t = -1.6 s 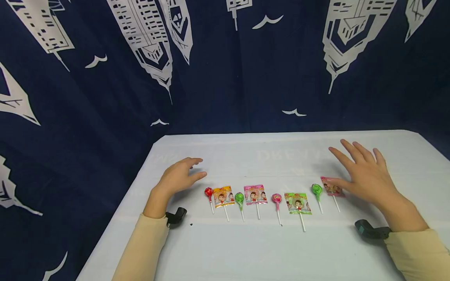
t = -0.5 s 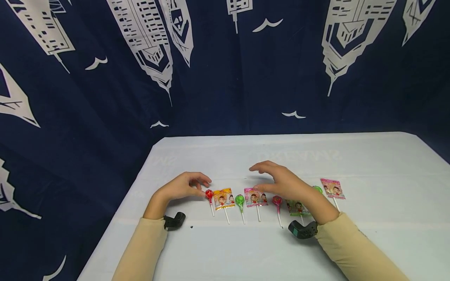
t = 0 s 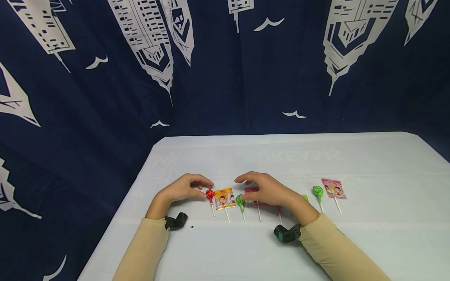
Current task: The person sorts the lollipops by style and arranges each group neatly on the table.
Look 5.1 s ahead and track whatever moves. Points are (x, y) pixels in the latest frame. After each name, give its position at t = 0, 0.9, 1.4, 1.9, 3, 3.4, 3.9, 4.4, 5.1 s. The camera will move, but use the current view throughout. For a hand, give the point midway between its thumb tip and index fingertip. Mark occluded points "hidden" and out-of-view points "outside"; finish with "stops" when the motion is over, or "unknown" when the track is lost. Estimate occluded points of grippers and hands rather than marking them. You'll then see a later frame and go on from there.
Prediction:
red ball lollipop: (210, 197) (211, 196) (210, 195) (210, 189) (213, 167) stops
green ball lollipop: (241, 203) (241, 203) (241, 202) (240, 202) (239, 202) (239, 201) (239, 202) (240, 201) (240, 191)
left hand: (215, 191) (216, 193) (216, 193) (215, 187) (218, 164) stops
right hand: (243, 190) (244, 199) (243, 199) (243, 199) (242, 199) (242, 199) (242, 199) (242, 199) (244, 186)

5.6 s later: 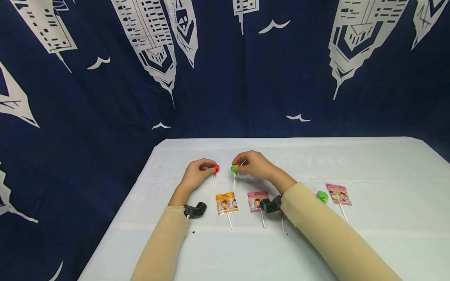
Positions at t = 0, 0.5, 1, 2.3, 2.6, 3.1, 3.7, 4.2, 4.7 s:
green ball lollipop: (234, 172) (229, 169) (223, 170) stops
right hand: (238, 168) (234, 166) (228, 166) (239, 158) (247, 157) (265, 168) (281, 191) (281, 203) (283, 204)

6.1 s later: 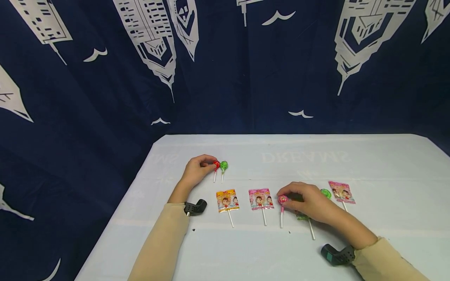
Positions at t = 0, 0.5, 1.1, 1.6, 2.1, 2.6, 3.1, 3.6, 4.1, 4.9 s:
pink ball lollipop: (283, 204) (280, 191) (263, 176) (251, 171) (242, 169) (235, 168) stops
right hand: (285, 200) (282, 187) (266, 173) (253, 168) (245, 166) (238, 165) (235, 165) (234, 165) (234, 165) (242, 159)

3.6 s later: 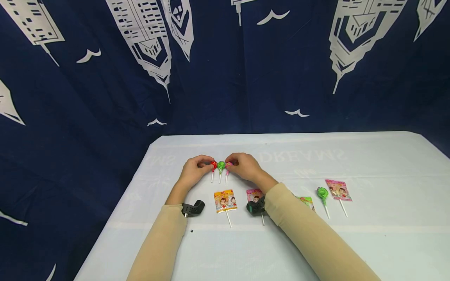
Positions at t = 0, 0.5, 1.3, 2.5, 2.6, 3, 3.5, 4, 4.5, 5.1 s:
right hand: (231, 165) (231, 165) (239, 159) (282, 172) (287, 173) (303, 178) (317, 180) (325, 184) (325, 189) (324, 191)

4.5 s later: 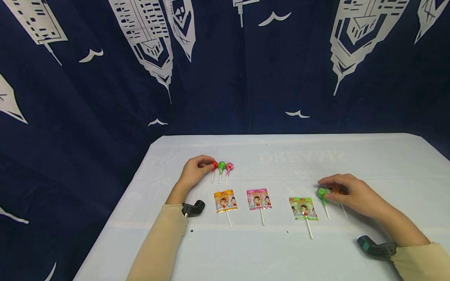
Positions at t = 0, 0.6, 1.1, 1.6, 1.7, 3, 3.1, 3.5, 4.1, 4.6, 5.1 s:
green ball lollipop: (323, 196) (323, 196) (322, 196) (322, 196) (322, 196) (297, 178) (292, 176) (270, 169) (248, 165) (243, 170) (239, 170)
right hand: (326, 189) (324, 192) (324, 192) (325, 193) (325, 193) (300, 174) (294, 172) (273, 165) (251, 161) (245, 168) (242, 168)

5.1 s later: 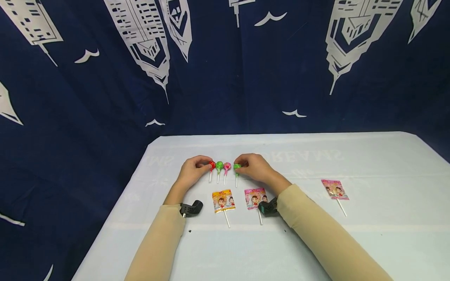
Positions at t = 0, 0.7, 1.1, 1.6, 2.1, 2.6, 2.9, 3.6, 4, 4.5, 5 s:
left hand: (217, 163) (216, 163) (216, 163) (217, 162) (216, 162) (213, 158) (205, 157) (209, 177) (224, 195) (226, 201) (225, 201)
right hand: (240, 167) (237, 167) (237, 167) (237, 167) (239, 165) (245, 165) (250, 171) (260, 195) (262, 198) stops

